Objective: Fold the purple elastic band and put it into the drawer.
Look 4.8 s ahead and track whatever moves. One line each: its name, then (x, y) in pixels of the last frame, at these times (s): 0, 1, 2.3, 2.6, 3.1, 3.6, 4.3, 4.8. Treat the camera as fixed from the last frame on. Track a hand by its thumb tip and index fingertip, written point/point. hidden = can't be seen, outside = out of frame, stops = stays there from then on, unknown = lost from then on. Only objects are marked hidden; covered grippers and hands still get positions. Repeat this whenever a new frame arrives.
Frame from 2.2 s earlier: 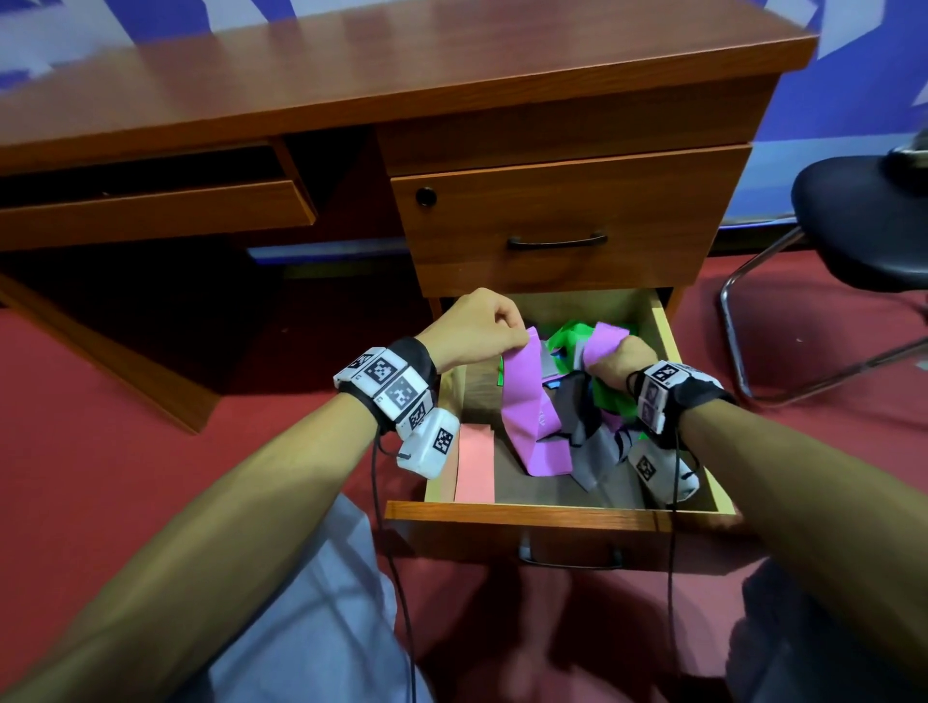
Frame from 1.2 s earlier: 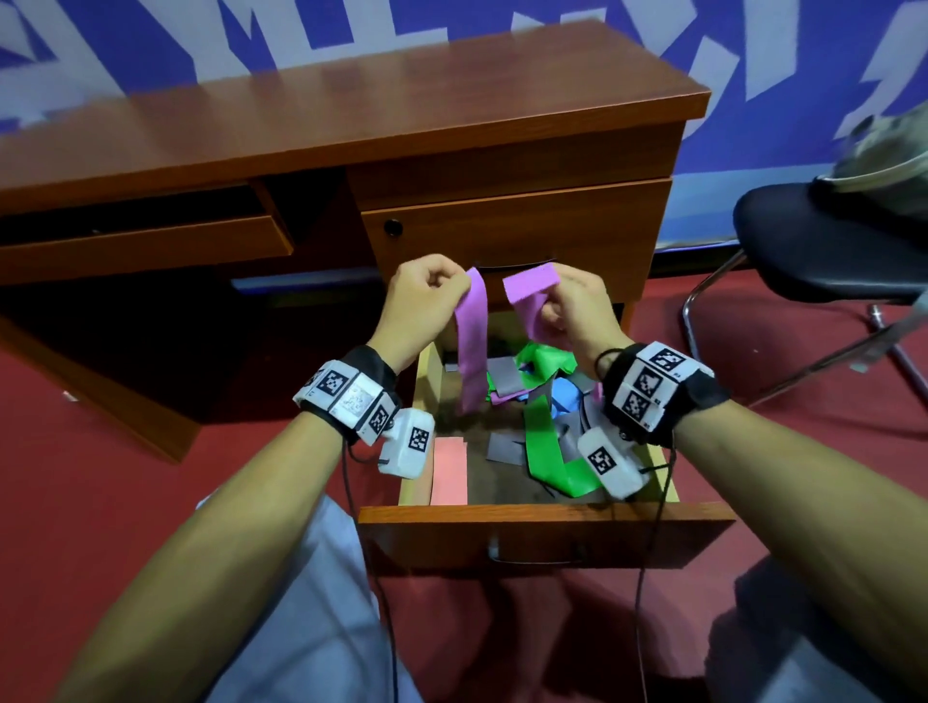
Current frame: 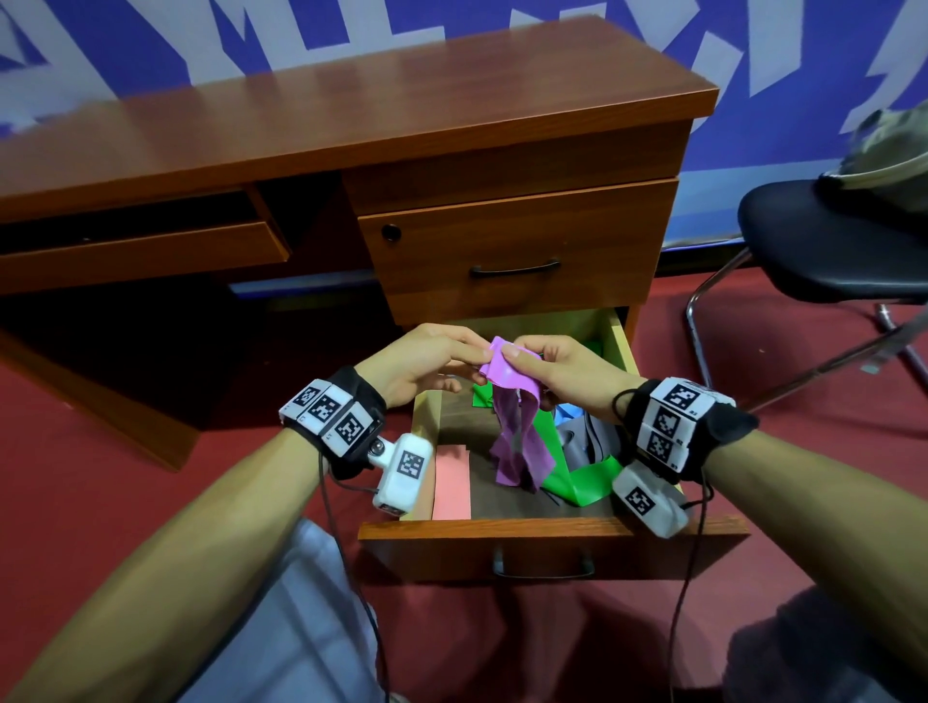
purple elastic band: (516, 413) (515, 414) (514, 409) (516, 409) (509, 412) (500, 390) (495, 358) (489, 334)
left hand: (490, 359)/(494, 356) (491, 364)/(493, 361) (493, 354)/(500, 349) (494, 350)/(501, 346) (491, 357)/(494, 353) (488, 320)/(484, 317) (517, 358)/(516, 327) (519, 363)/(522, 331)
right hand: (505, 350)/(515, 380) (500, 344)/(517, 374) (503, 337)/(509, 366) (503, 338)/(508, 366) (501, 342)/(505, 340) (500, 339)/(503, 339) (493, 308)/(493, 305) (503, 281)/(502, 281)

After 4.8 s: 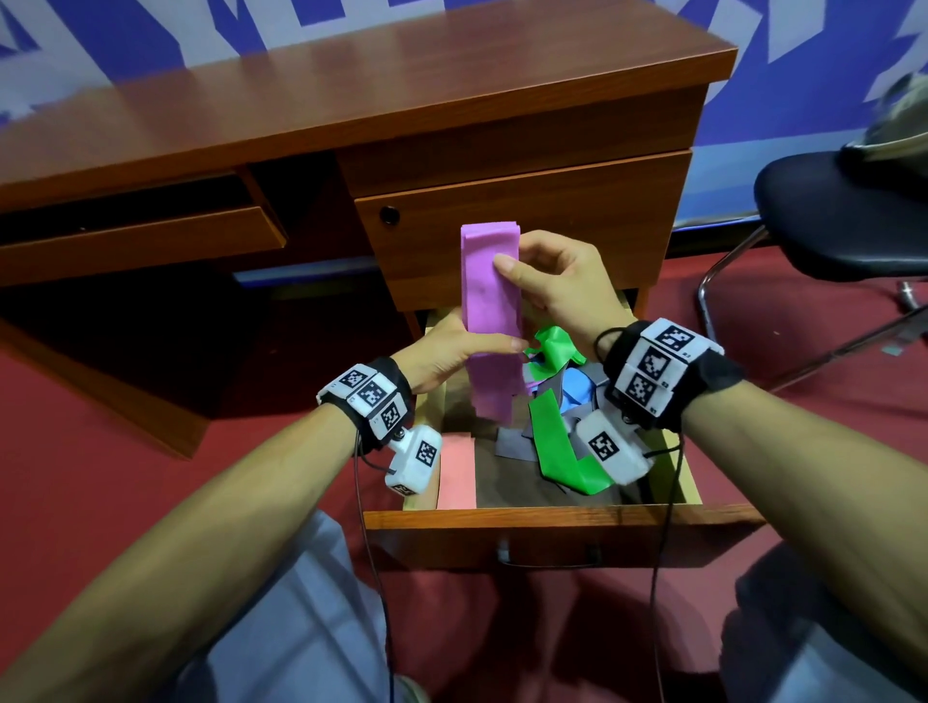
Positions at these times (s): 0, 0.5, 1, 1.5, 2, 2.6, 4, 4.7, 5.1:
purple elastic band: (492, 319) (519, 310) (536, 308) (541, 301) (582, 294) (583, 289) (513, 358) (528, 358) (533, 368)
left hand: (523, 349)/(525, 315) (529, 360)/(549, 347) (552, 392)/(560, 397) (557, 413)/(558, 404) (496, 412)/(495, 398) (513, 367)/(523, 351) (483, 293)/(501, 287) (483, 292)/(500, 284) (488, 293)/(510, 292)
right hand: (505, 263)/(504, 263) (544, 240)/(540, 237) (557, 228)/(551, 227) (565, 226)/(559, 221) (583, 236)/(579, 232) (592, 227)/(587, 220) (516, 317)/(507, 310) (520, 313)/(507, 299) (517, 319)/(501, 302)

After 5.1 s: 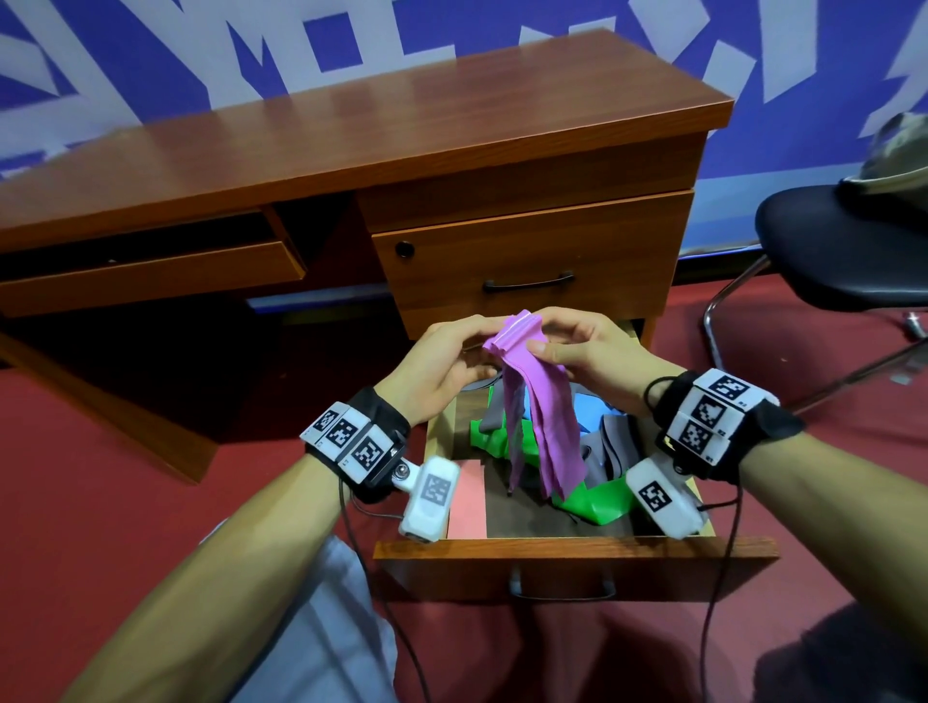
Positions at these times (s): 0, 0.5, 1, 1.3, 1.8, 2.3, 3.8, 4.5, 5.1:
purple elastic band: (545, 399) (541, 397) (547, 405) (546, 403) (519, 370) (553, 345) (606, 357) (543, 387) (519, 373)
left hand: (501, 326)/(522, 324) (501, 329)/(521, 327) (509, 324)/(525, 330) (520, 337)/(530, 330) (512, 309)/(520, 306) (579, 413)/(573, 381) (516, 399)/(535, 410) (508, 391)/(518, 384) (504, 374)/(507, 372)
right hand: (529, 350)/(514, 333) (529, 354)/(513, 342) (528, 355)/(512, 346) (523, 358)/(527, 332) (510, 360)/(516, 335) (529, 259)/(536, 291) (691, 269)/(673, 272) (504, 355)/(532, 379) (488, 388)/(513, 394)

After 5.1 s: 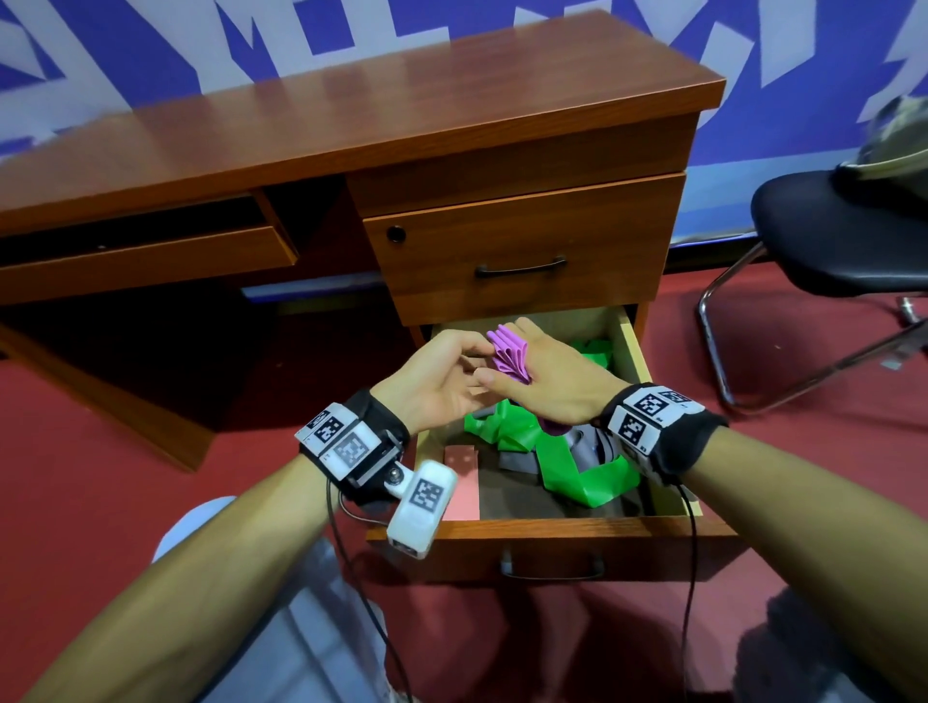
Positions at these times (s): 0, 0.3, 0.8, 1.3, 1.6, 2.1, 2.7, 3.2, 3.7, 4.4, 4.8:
purple elastic band: (509, 357) (514, 354) (514, 353) (522, 347) (514, 349) (520, 345) (511, 356) (517, 364) (527, 374) (535, 347) (504, 386)
left hand: (495, 358)/(497, 355) (488, 347)/(496, 349) (499, 337)/(508, 351) (498, 325)/(521, 335) (495, 319)/(525, 332) (503, 326)/(523, 332) (489, 353)/(503, 347) (479, 336)/(499, 340) (457, 346)/(476, 318) (528, 383)/(534, 379) (503, 415)/(501, 406)
right hand: (477, 371)/(503, 377) (471, 366)/(492, 361) (468, 378)/(473, 361) (468, 362)/(481, 357) (470, 365)/(498, 349) (467, 370)/(499, 355) (469, 373)/(498, 348) (473, 382)/(461, 351) (496, 362)/(495, 365) (512, 316)/(485, 304) (497, 346)/(494, 346)

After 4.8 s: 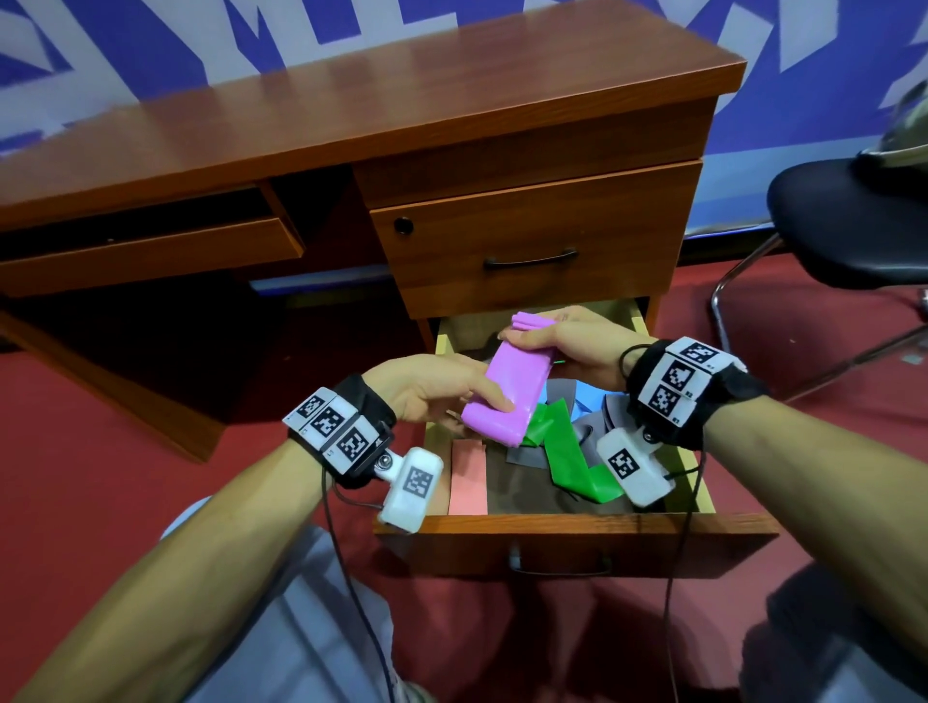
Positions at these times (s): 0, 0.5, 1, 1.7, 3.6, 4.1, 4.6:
purple elastic band: (513, 380) (485, 367) (453, 387) (470, 369) (508, 477) stops
gray elastic band: (592, 429) (592, 429) (592, 429) (592, 429) (592, 429) (592, 429) (579, 374)
green elastic band: (564, 451) (564, 451) (556, 447) (562, 428) (500, 382) stops
left hand: (512, 410)/(510, 400) (496, 369)/(498, 377) (463, 391)/(452, 397) (480, 375)/(471, 380) unknown
right hand: (506, 339)/(503, 339) (482, 333)/(477, 336) (514, 443)/(508, 403) (578, 383)/(578, 394) (518, 457)/(522, 456) unknown

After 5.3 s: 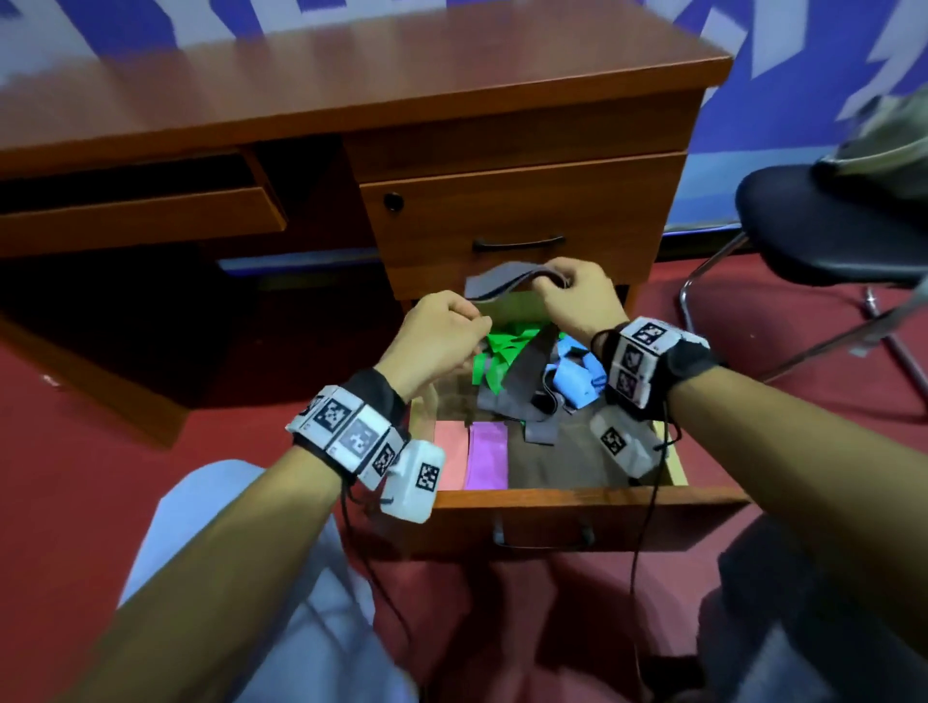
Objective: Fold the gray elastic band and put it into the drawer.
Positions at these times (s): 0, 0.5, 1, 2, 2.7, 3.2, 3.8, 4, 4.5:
gray elastic band: (515, 278) (515, 336) (493, 318) (468, 343) (479, 347) (525, 338) (543, 365) (542, 365) (536, 360)
left hand: (487, 322)/(479, 322) (484, 310)/(489, 299) (473, 300)/(482, 302) (454, 290)/(459, 289) (463, 293)/(469, 294) (493, 303)/(496, 302) (517, 324)/(523, 323) stops
right hand: (541, 280)/(535, 290) (491, 331)/(495, 362) (511, 343)/(521, 373) (513, 360)/(531, 359) (547, 343)/(541, 346) (551, 301)/(552, 306) (528, 293)/(536, 341) (533, 297)/(552, 344) (532, 299)/(557, 337)

